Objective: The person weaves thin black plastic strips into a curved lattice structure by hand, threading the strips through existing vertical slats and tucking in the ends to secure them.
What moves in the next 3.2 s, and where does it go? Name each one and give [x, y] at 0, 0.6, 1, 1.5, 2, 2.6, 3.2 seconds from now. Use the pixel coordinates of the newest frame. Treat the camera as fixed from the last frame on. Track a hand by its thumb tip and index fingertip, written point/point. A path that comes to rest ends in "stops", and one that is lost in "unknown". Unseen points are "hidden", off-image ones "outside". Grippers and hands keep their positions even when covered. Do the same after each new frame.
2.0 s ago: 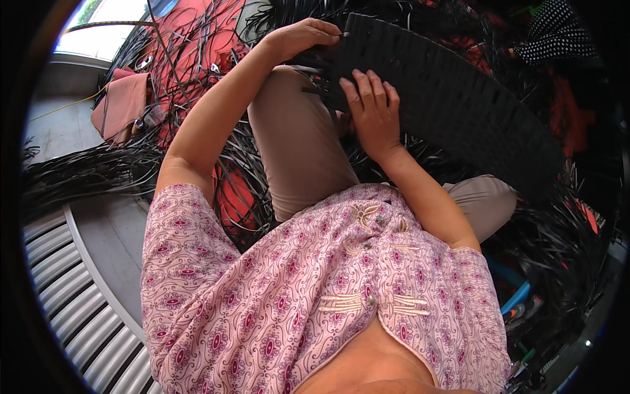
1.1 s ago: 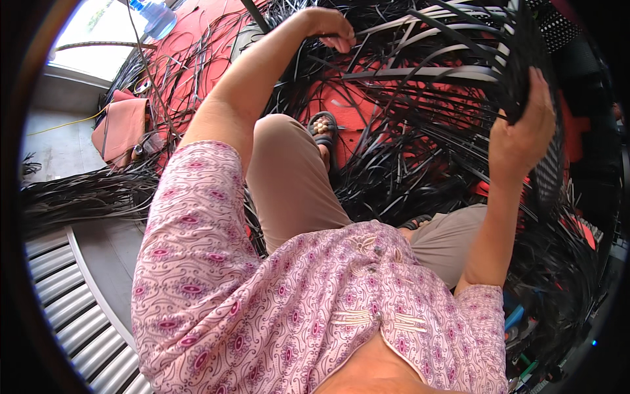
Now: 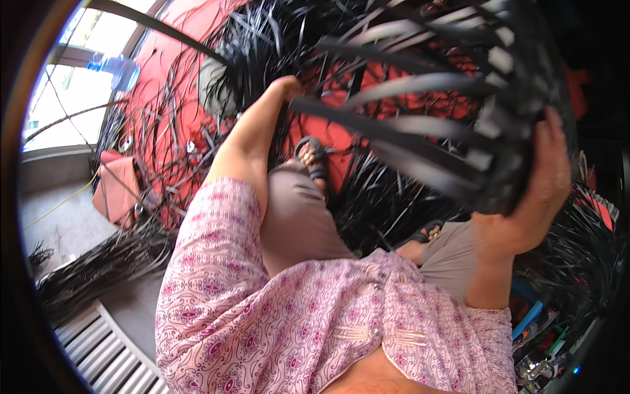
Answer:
curved black woven panel: [532, 98] [429, 101] [443, 117] [450, 124] [442, 137] [453, 187] [460, 186]
left hand: [310, 103]/[306, 101] [235, 52]/[242, 43] [327, 99]/[328, 76] [337, 112]/[338, 86] [347, 125]/[341, 93] [363, 153]/[364, 130] [360, 148]/[361, 126]
right hand: [480, 153]/[531, 112] [305, 104]/[300, 87] [319, 154]/[310, 128] [550, 164]/[566, 171] [543, 190]/[555, 201] [511, 242]/[525, 247] [546, 219]/[542, 209]

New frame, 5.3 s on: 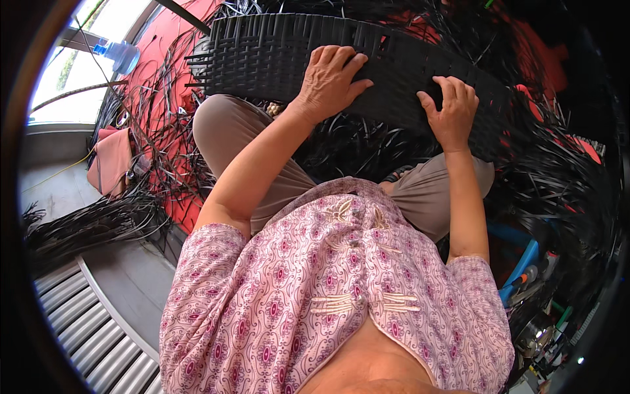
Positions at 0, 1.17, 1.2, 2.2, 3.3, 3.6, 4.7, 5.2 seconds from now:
curved black woven panel: [364, 69] [356, 75] [356, 76] [356, 76] [349, 82] [347, 85] [315, 55] [281, 75]
left hand: [369, 84]/[367, 59] [311, 53]/[289, 33] [307, 55]/[285, 36] [209, 52]/[208, 40] [206, 18]/[202, 5] [336, 63]/[334, 37] [418, 69]/[423, 34] [395, 72]/[397, 29]
right hand: [421, 92]/[437, 79] [420, 95]/[440, 71] [420, 96]/[441, 72] [444, 112]/[458, 96] [477, 129]/[474, 121] [509, 123]/[496, 121] [493, 170]/[491, 166] [442, 265]/[441, 264]

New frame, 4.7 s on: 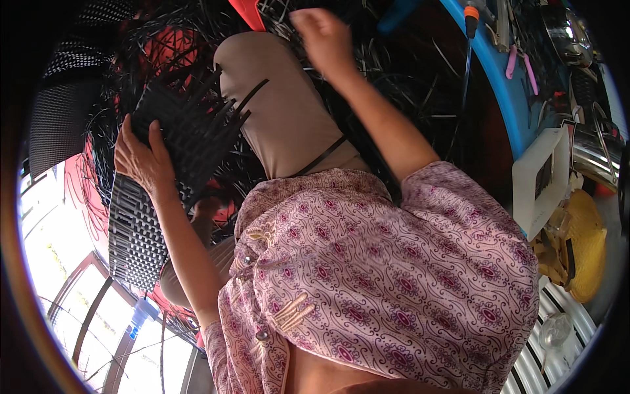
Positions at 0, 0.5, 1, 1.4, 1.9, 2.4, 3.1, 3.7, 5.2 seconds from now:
curved black woven panel: [157, 177] [165, 215] [165, 217] [170, 205] [165, 211] [194, 172] stops
thin black plastic strip: hidden hidden hidden hidden [387, 40] [216, 160] [237, 178] [242, 170] [247, 167]
left hand: [157, 120]/[128, 114] [144, 172]/[115, 160] [137, 174]/[112, 163] [147, 155]/[120, 145] [170, 141]/[140, 132] [226, 145]/[231, 138] [245, 173]/[250, 166] [213, 178]/[215, 163] [231, 175]/[233, 164]
right hand: [301, 22]/[300, 21] [429, 93]/[429, 93] [426, 92]/[429, 91] [426, 80]/[426, 80] [407, 45]/[396, 45] [283, 131]/[258, 135] [255, 163]/[246, 147] [262, 167]/[263, 166] [260, 167]/[261, 159]

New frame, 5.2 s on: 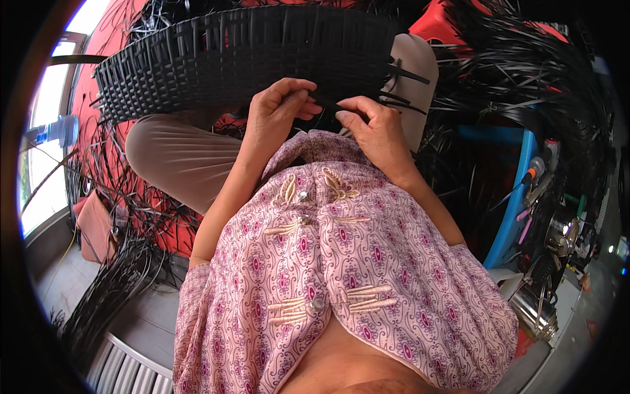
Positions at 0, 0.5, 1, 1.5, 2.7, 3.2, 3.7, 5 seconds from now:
curved black woven panel: [251, 57] [251, 57] [251, 57] [243, 62] [235, 60] [236, 59] [234, 58] [231, 64]
thin black plastic strip: [325, 101] [341, 107] [370, 56] [366, 48] [355, 45] [361, 43] [359, 45] [328, 26]
left hand: [305, 93]/[315, 87] [327, 100]/[335, 98] [353, 47]/[350, 39] [359, 44]/[344, 38] [350, 41]/[336, 38] [351, 40]/[339, 39] [350, 43]/[339, 33] [315, 22]/[314, 17]
right hand: [339, 114]/[341, 109] [348, 113]/[350, 112] [390, 55]/[390, 58] [375, 46]/[375, 50] [363, 42]/[364, 46] [366, 40]/[366, 45] [365, 44]/[364, 48] [341, 32]/[335, 33]

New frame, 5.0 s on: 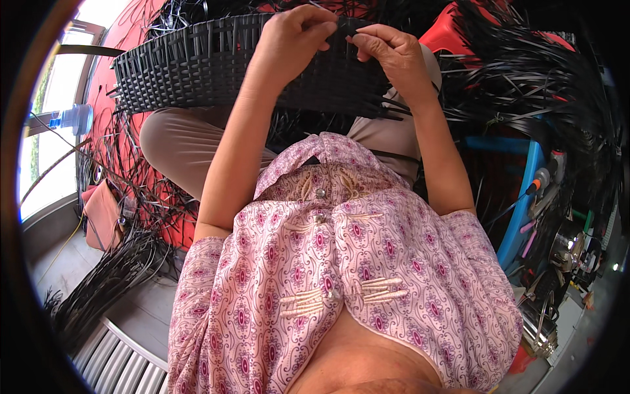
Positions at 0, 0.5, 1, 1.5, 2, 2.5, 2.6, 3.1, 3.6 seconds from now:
thin black plastic strip: [344, 33] [348, 44] [342, 45] [331, 48] [312, 35] [325, 43] [324, 44] [317, 43] [314, 42]
left hand: [332, 29]/[330, 24] [341, 45]/[329, 40] [335, 43]/[327, 36] [322, 45]/[315, 44] [294, 32]/[291, 31] [317, 40]/[305, 36] [315, 39]/[305, 35] [309, 40]/[303, 33] [307, 42]/[298, 34]
right hand: [355, 40]/[350, 41] [357, 42]/[358, 41] [347, 48]/[350, 47] [338, 48]/[347, 39] [322, 37]/[320, 34] [332, 42]/[338, 43] [331, 42]/[337, 44] [322, 42]/[326, 43] [318, 40]/[327, 40]

